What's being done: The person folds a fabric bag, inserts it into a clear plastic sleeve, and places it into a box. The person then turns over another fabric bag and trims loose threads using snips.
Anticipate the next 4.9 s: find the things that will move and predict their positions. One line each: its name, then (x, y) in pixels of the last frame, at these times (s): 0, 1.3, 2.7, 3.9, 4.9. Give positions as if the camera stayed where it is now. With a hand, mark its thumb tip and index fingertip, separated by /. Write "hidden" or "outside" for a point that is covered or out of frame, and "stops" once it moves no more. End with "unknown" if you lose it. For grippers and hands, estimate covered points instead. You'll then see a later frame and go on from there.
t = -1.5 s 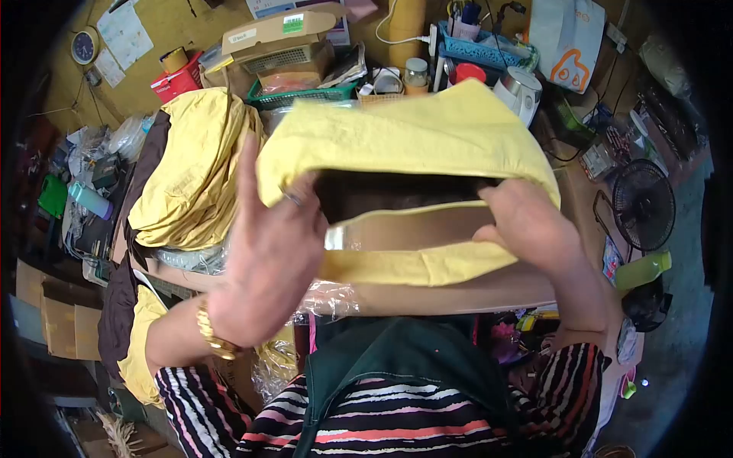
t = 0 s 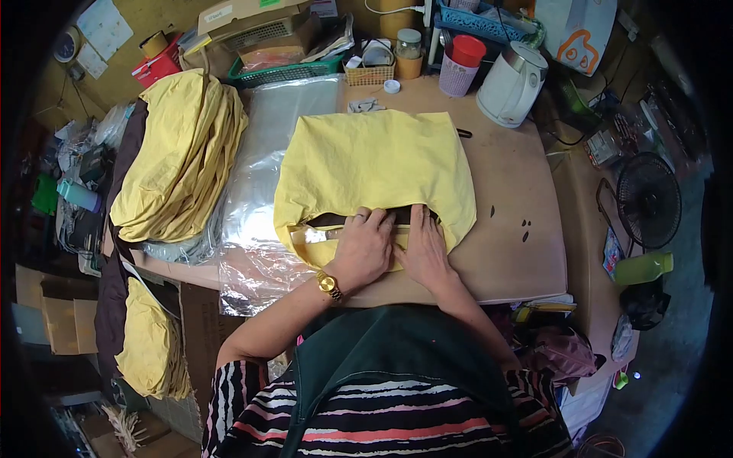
yellow fabric shoulder bag: (376, 172) (413, 172) (425, 186) stops
left hand: (388, 242)/(391, 219) (349, 245)/(343, 238) (376, 264)/(367, 265) (391, 246)/(394, 231) (352, 230)/(357, 239)
right hand: (394, 243)/(416, 201) (433, 215)/(433, 213) (385, 267)/(388, 253) (404, 239)/(396, 251) (401, 242)/(394, 263)

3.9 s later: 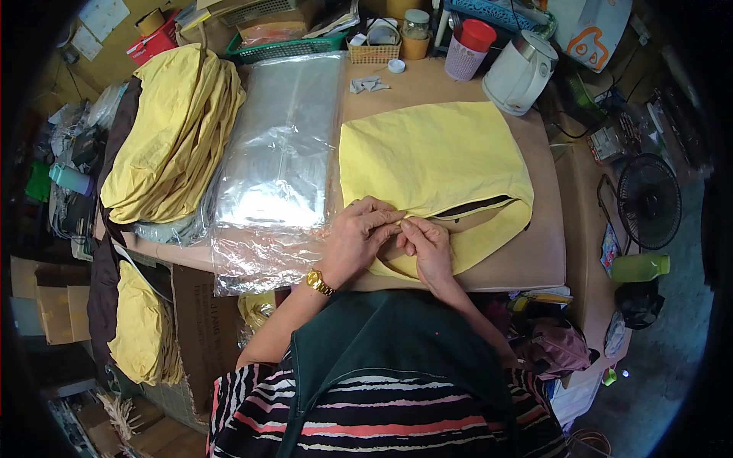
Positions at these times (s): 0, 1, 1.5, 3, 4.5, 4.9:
yellow fabric shoulder bag: (431, 166) (426, 166) (420, 167) (413, 171) (421, 173) (425, 170)
black thread snips: hidden hidden hidden (404, 243) (393, 90) (393, 90)
left hand: (394, 228)/(398, 212) (355, 211)/(359, 220) (375, 235)/(369, 233) (372, 222)/(378, 235) (370, 250)/(361, 259) (377, 249)/(376, 251)
right hand: (407, 221)/(398, 233) (404, 224)/(395, 246) (395, 228)/(394, 250) (402, 249)/(412, 238) (385, 261)/(390, 243) (387, 258)/(389, 250)

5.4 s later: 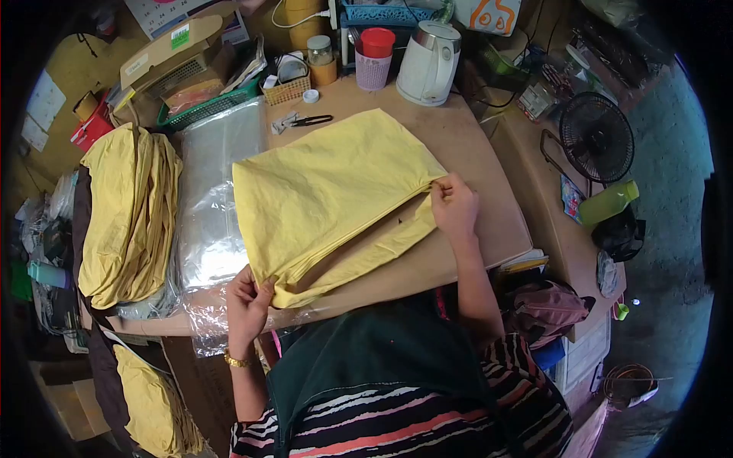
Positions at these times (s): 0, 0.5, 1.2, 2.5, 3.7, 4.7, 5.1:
yellow fabric shoulder bag: (338, 197) (347, 209) (337, 159) (321, 214) (353, 215) (344, 229) (351, 230)
left hand: (273, 276)/(276, 276) (222, 270)/(200, 245) (219, 145)/(215, 140) (261, 260)/(260, 252) (278, 215)/(280, 226) (287, 237)/(270, 232) (270, 227)/(262, 225)
right hand: (432, 187)/(435, 185) (461, 183)/(463, 173) (441, 73)/(438, 77) (432, 224)/(424, 215) (321, 202)/(329, 182) (284, 236)/(287, 228) (420, 198)/(436, 205)

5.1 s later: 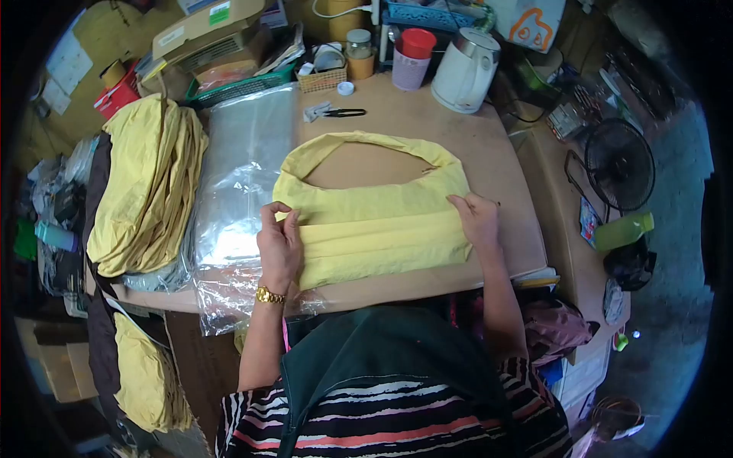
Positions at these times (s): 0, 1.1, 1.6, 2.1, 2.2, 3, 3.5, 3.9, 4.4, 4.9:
yellow fabric shoulder bag: (376, 227) (361, 221) (370, 222) (363, 213) (360, 215) (358, 213) (377, 217) (378, 216) (382, 207) (382, 226)
left hand: (295, 214)/(287, 211) (452, 210)/(439, 201) (315, 251)/(313, 238) (288, 260)/(282, 256) (281, 265)/(280, 255) (290, 252)/(264, 225) (311, 271)/(300, 241) (356, 267)/(363, 226) (373, 231)/(355, 196) (345, 264)/(322, 225)
right hand: (446, 203)/(461, 211) (448, 251)/(443, 263) (448, 234)/(453, 221) (461, 233)/(456, 229) (480, 229)/(474, 222) (460, 232)/(465, 224) (468, 242)/(468, 240) (445, 241)/(432, 216) (384, 230)/(391, 192) (433, 254)/(457, 220)

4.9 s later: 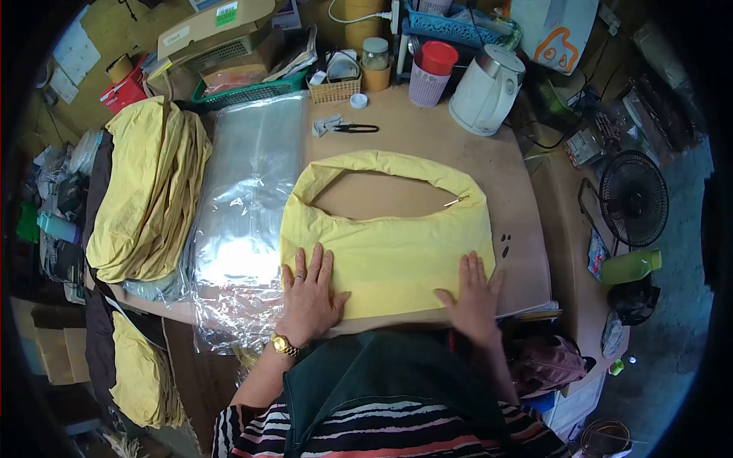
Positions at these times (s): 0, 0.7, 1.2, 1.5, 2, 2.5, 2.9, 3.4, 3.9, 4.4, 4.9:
yellow fabric shoulder bag: (387, 258) (387, 252) (342, 204) (381, 234) (317, 222) (305, 243) (308, 232) (335, 176) (349, 235) (339, 238) (331, 264)
left hand: (346, 295)/(325, 253) (344, 202)/(343, 194) (245, 184)/(263, 181) (365, 228)/(364, 194) (343, 198)/(350, 172) (389, 177)/(372, 179) (364, 142)/(370, 148) (158, 104)/(191, 70) (333, 224)/(340, 206) (282, 230)/(301, 206) (316, 235)/(334, 219)
right hand: (437, 288)/(465, 254) (439, 193)/(429, 186) (530, 196)/(525, 185) (404, 239)/(404, 206) (376, 273)/(374, 256) (355, 237)/(358, 232) (406, 185)/(396, 192) (440, 159)/(423, 150) (336, 185)/(353, 167) (342, 127)/(364, 139) (299, 186)/(318, 176)

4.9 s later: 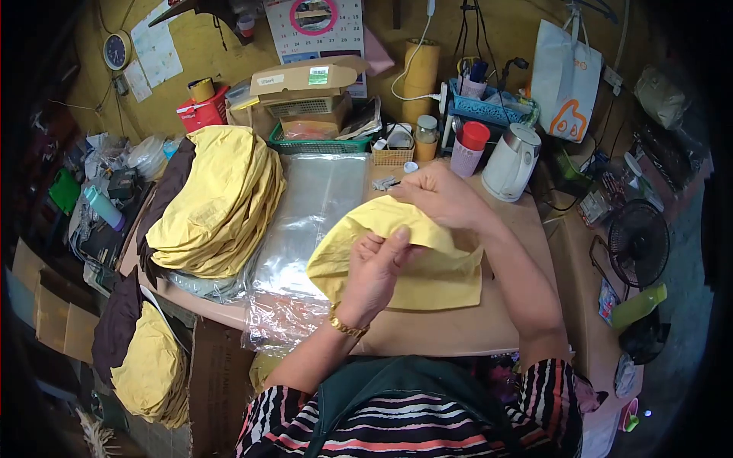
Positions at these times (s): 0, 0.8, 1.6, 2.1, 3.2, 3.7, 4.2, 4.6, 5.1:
yellow fabric shoulder bag: (407, 258) (395, 269) (375, 269) (379, 273) (429, 266) (434, 258) (437, 219) (418, 228) (423, 229)
left hand: (405, 232)/(414, 227) (343, 199)/(376, 192) (435, 239)/(419, 267) (435, 256)/(424, 274) (341, 203)/(348, 188) (308, 227)/(316, 209) (345, 229)/(331, 174) (437, 276)/(427, 266) (463, 258)/(450, 265)
right hand: (394, 205)/(401, 204) (445, 246)/(433, 254) (429, 203)/(426, 221) (431, 208)/(414, 219) (524, 223)/(526, 220) (552, 253)/(554, 259) (544, 235)/(547, 229) (483, 293)/(479, 289) (471, 275)/(461, 275)

